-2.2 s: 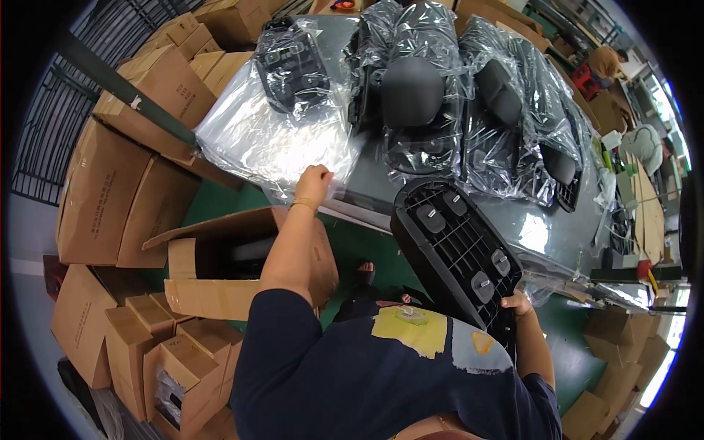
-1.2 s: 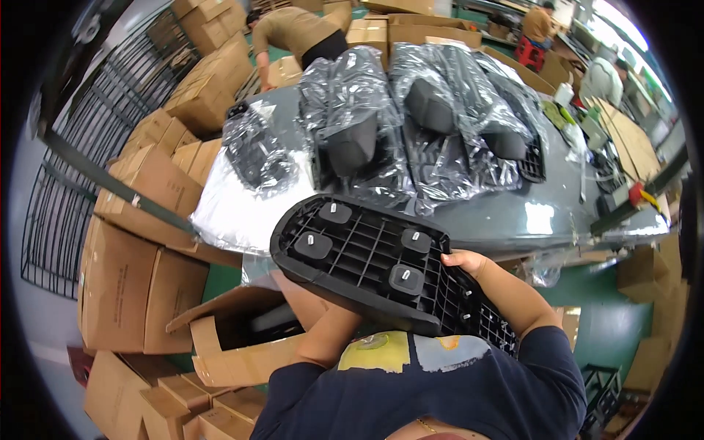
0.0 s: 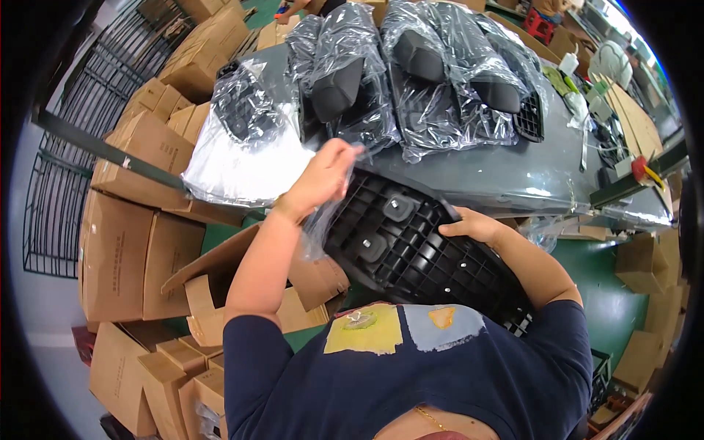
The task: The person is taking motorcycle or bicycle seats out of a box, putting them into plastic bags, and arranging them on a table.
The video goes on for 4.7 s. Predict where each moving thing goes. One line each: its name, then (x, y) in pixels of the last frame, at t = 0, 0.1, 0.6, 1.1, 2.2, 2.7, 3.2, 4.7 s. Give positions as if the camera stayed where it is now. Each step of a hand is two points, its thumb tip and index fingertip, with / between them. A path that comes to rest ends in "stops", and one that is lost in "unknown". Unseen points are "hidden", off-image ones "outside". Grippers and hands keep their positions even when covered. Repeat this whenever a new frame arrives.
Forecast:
black motorcycle seat: (424, 253) (418, 251) (402, 258) (416, 266) (426, 274) (399, 267) (382, 271) (507, 128)
clear plastic bag: (328, 209) (319, 191) (289, 236) (318, 241) (367, 248) (366, 262) (355, 250) (512, 141)
left hand: (358, 162)/(358, 171) (376, 176)/(377, 179) (312, 196)/(321, 196) (313, 270)/(320, 271) (355, 261)/(348, 258) (402, 267)/(401, 261) (367, 296)/(358, 262) (527, 63)/(516, 63)
right hand: (442, 227)/(429, 218) (432, 227)/(421, 215) (385, 233)/(374, 209) (416, 244)/(411, 227) (454, 267)/(425, 242) (414, 259)/(406, 244) (400, 248)/(396, 257) (552, 243)/(542, 226)

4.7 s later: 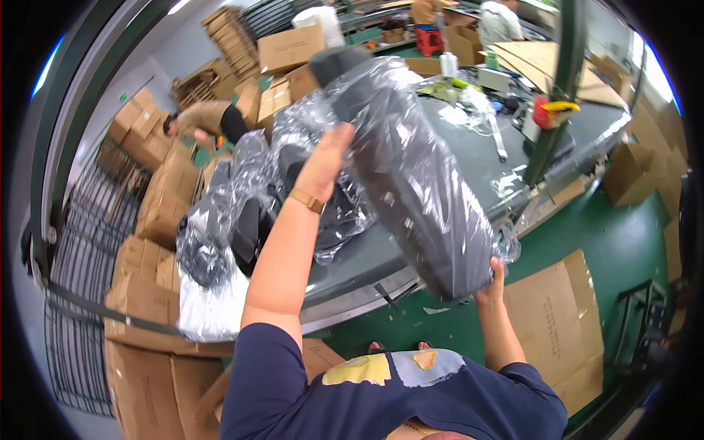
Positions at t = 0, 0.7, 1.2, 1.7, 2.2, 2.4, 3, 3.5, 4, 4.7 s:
black motorcycle seat: (407, 176) (256, 174) stops
clear plastic bag: (416, 185) (257, 177) stops
plastic-wrapped black seat: (201, 251) (201, 251) (204, 253) (200, 254) (163, 236) (159, 234) (201, 226) (235, 232) (214, 240) (202, 272)
left hand: (339, 133)/(346, 132) (208, 336)/(212, 333) (205, 268)/(205, 272) (201, 272)/(205, 268) (159, 260)/(162, 251) (149, 257)/(155, 247) (221, 288)/(241, 278) (230, 289)/(240, 284) (217, 270)/(228, 264) (291, 389)/(286, 387)
right hand: (491, 258)/(477, 247) (470, 160)/(464, 164) (204, 212)/(206, 205) (191, 221)/(199, 226) (143, 206)/(146, 212) (136, 213)/(141, 213) (167, 210)/(170, 212) (213, 168)/(216, 171) (214, 258)/(208, 250) (251, 352)/(239, 351)

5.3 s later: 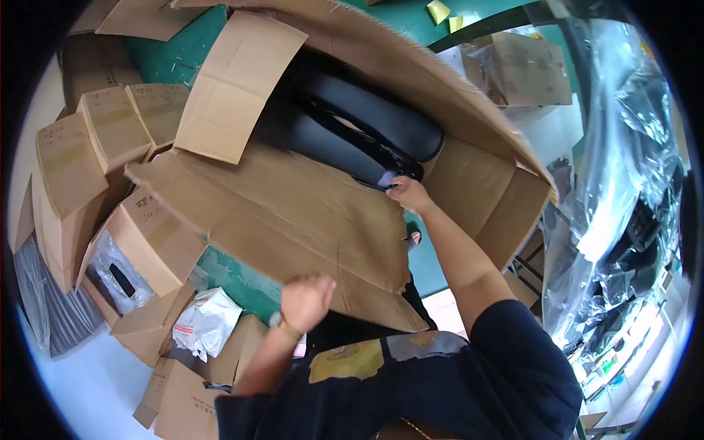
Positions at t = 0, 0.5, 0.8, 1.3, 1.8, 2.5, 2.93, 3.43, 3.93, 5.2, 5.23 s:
black motorcycle seat: (319, 143) (310, 146) (314, 156) (399, 288) (521, 344) (563, 334) (587, 328) (601, 311) (612, 294) (598, 307) (597, 308)
open cardboard box: (341, 170) (317, 152) (337, 155) (352, 132) stops
left hand: (333, 285)/(325, 289) (331, 308)/(340, 296) (354, 279)/(356, 269) (370, 262)/(405, 268) (484, 281)/(493, 277) (520, 371)/(522, 350) (603, 182)/(590, 148) (611, 91)/(595, 76) (659, 205)/(671, 186) (606, 184)/(597, 182) (608, 185)/(600, 184)
right hand: (386, 196)/(391, 183) (378, 177)/(395, 175) (346, 182)/(359, 171) (427, 353)/(451, 332) (501, 409)/(505, 407) (556, 355)/(558, 331) (562, 364)/(566, 343) (577, 352)/(579, 330) (595, 339)/(593, 314) (579, 346)/(578, 325) (579, 345)/(577, 326)

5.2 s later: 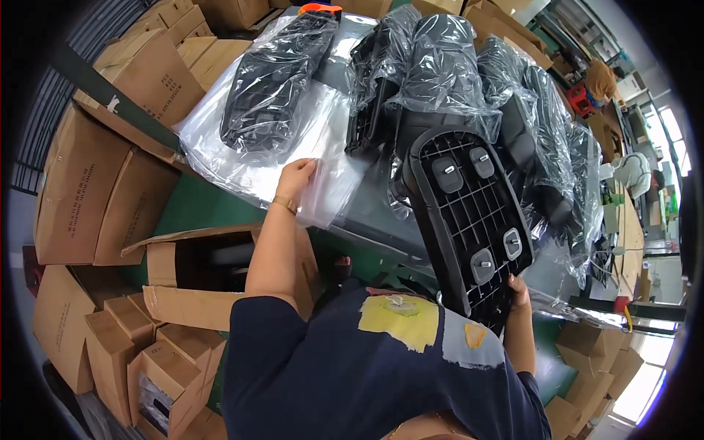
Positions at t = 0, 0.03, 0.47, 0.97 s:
black motorcycle seat: (471, 225) (470, 227) (452, 227) (448, 227)
left hand: (318, 163)/(318, 169) (315, 162)/(316, 169) (328, 172)/(324, 177) (283, 108)/(290, 110)

